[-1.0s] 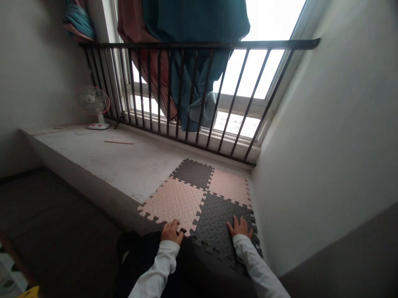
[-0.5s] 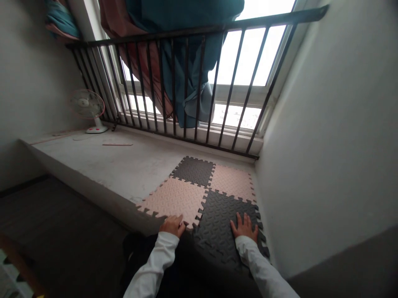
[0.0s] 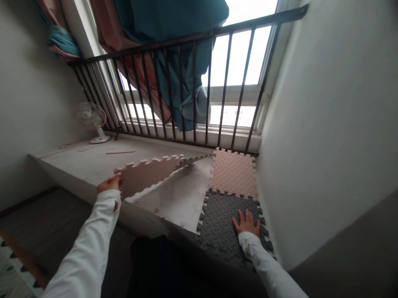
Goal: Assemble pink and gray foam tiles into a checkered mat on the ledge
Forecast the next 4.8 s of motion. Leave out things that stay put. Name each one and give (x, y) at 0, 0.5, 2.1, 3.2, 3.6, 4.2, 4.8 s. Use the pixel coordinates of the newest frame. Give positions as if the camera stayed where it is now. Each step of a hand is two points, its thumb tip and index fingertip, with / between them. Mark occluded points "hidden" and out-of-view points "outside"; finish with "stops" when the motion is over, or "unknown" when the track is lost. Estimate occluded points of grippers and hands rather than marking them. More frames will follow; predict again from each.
pink foam tile: (147, 174) (87, 226) (87, 208) (161, 200) stops
gray foam tile: (192, 161) (151, 188) (156, 206) hidden hidden hidden hidden
left hand: (122, 174)/(120, 176) (62, 250)/(71, 237) (82, 230)/(82, 220) (165, 224)/(167, 220) stops
right hand: (234, 219)/(240, 211) (201, 227)/(202, 218) (237, 218)/(241, 210) stops

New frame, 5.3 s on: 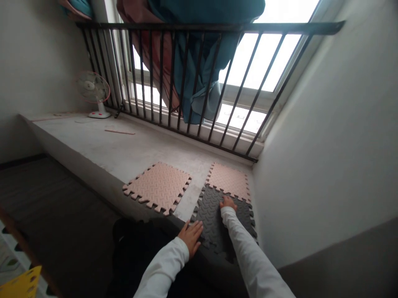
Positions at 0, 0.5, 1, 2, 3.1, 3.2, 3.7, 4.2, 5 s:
pink foam tile: (229, 181) (230, 181) (214, 161) (161, 185) (157, 186) stops
left hand: (200, 244)/(204, 228) (203, 245)/(207, 229) (202, 245)/(206, 227) (171, 236)/(180, 229) (161, 231)/(162, 220) (161, 231)/(162, 220) (161, 231)/(163, 220) (162, 229)/(164, 219) (190, 223)/(186, 226)
right hand: (222, 202)/(222, 197) (215, 187)/(218, 186) (208, 159)/(210, 159) (174, 209)/(177, 199) (164, 217)/(164, 207) (165, 216)/(165, 208) (171, 209)/(169, 205) (179, 218)/(179, 209) (230, 263)/(223, 258)

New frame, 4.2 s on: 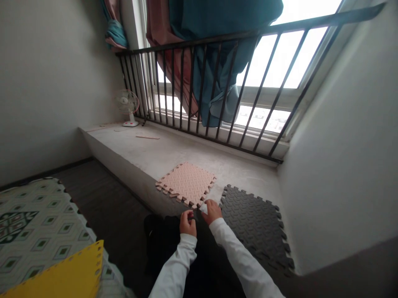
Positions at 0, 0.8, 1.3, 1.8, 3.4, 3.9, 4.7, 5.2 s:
gray foam tile: hidden hidden hidden hidden (195, 188) (192, 191) (194, 174) (245, 212)
gray foam tile: (254, 223) (248, 223) (237, 204) (191, 186) hidden (175, 168) stops
left hand: (191, 220)/(192, 212) (215, 218)/(211, 221) (197, 211)/(199, 214) (190, 213)/(196, 212) (191, 214)/(195, 214) (191, 213)/(192, 214) (191, 212)/(192, 213) (202, 215)/(198, 215)
right hand: (205, 212)/(205, 204) (258, 259)/(250, 255) (255, 234)/(255, 234) (203, 206)/(202, 207) unknown

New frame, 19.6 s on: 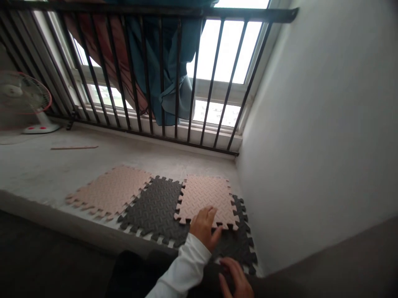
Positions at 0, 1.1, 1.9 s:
pink foam tile: (206, 201) (219, 192) (219, 179)
left hand: (218, 223)/(215, 205) (182, 227)/(173, 211) unknown
right hand: (221, 272)/(218, 262) (207, 207)/(215, 199) (207, 189)/(215, 183)

